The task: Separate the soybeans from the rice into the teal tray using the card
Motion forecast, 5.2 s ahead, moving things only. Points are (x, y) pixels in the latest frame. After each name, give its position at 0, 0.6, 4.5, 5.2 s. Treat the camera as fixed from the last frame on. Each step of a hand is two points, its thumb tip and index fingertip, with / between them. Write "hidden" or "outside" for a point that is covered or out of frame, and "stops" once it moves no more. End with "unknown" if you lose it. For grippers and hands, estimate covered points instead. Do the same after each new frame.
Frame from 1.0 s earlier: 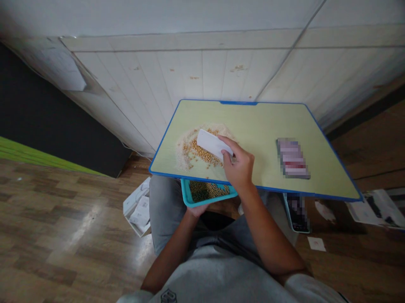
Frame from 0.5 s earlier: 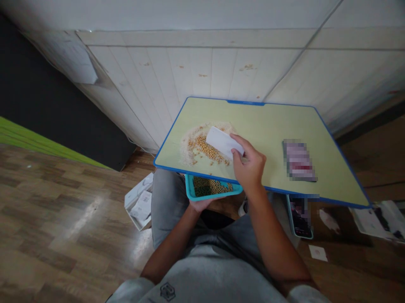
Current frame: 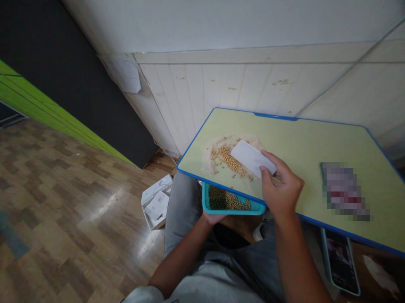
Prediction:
white card: (253, 159) (255, 162) (237, 180) (216, 176)
teal tray: (232, 200) (228, 200) (224, 198) (212, 194)
left hand: (214, 186)/(229, 180) (216, 187)/(228, 180) (205, 185)/(221, 181) (198, 184)/(216, 180)
right hand: (263, 167)/(260, 153) (267, 170)/(261, 154) (250, 183)/(241, 171) (228, 178)/(213, 167)

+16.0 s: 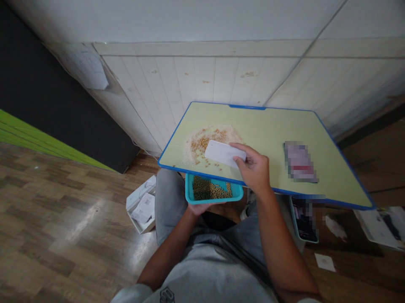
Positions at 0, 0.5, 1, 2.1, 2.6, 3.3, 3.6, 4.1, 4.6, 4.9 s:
white card: (225, 154) (220, 160) (213, 166) (196, 159) (200, 153) (214, 159) (214, 165) (210, 163) (202, 162) (193, 161)
teal tray: hidden hidden (213, 189) (195, 185) (193, 185) (212, 190) (212, 190) (211, 189) (210, 189) (204, 187)
right hand: (235, 158)/(228, 146) (230, 162)/(223, 152) (224, 167)/(215, 158) (206, 162)/(194, 152) (210, 158)/(200, 148) (224, 161)/(215, 151) (224, 164)/(215, 156) (220, 163)/(210, 154) (211, 163)/(199, 155) (204, 161)/(190, 154)

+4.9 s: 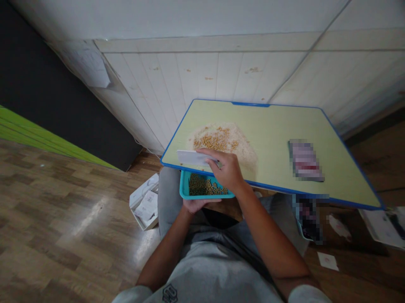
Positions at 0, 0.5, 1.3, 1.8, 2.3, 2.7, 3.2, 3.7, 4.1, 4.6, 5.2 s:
white card: (196, 160) (183, 159) (228, 153) (240, 142) (241, 139) (246, 131) (235, 139) (241, 121) (235, 128) (237, 130) (228, 135)
teal tray: (206, 185) (194, 184) (217, 189) (226, 192) (227, 192) (227, 192) (227, 192) (226, 192) stops
left hand: (188, 177)/(206, 173) (177, 178)/(195, 173) (196, 177)/(217, 174) (206, 180)/(224, 176) (205, 180)/(223, 177) (206, 181)/(222, 176) (207, 182)/(222, 177) (205, 180)/(222, 177) (204, 181)/(222, 177) (204, 180)/(224, 178) (202, 183)/(221, 180)
right hand: (207, 159)/(193, 152) (197, 158)/(181, 152) (240, 158)/(234, 147) (249, 147)/(241, 134) (250, 144)/(243, 130) (254, 138)/(249, 122) (244, 141)/(235, 129) (249, 123)/(242, 108) (244, 130)/(234, 117) (245, 133)/(239, 118) (238, 139)/(229, 124)

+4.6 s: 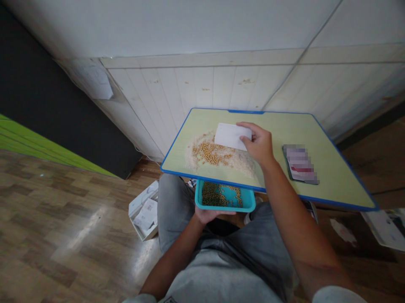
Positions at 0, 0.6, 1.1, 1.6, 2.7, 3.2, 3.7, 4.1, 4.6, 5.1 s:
white card: (233, 136) (224, 142) (223, 147) (225, 145) (225, 153) (224, 155) (225, 155) (224, 156) stops
right hand: (241, 139)/(234, 125) (234, 145)/(225, 131) (232, 149)/(222, 137) (234, 147)/(225, 135) (234, 157)/(227, 146) (234, 157)/(227, 146) (235, 158)/(227, 147) (234, 159)/(227, 147) stops

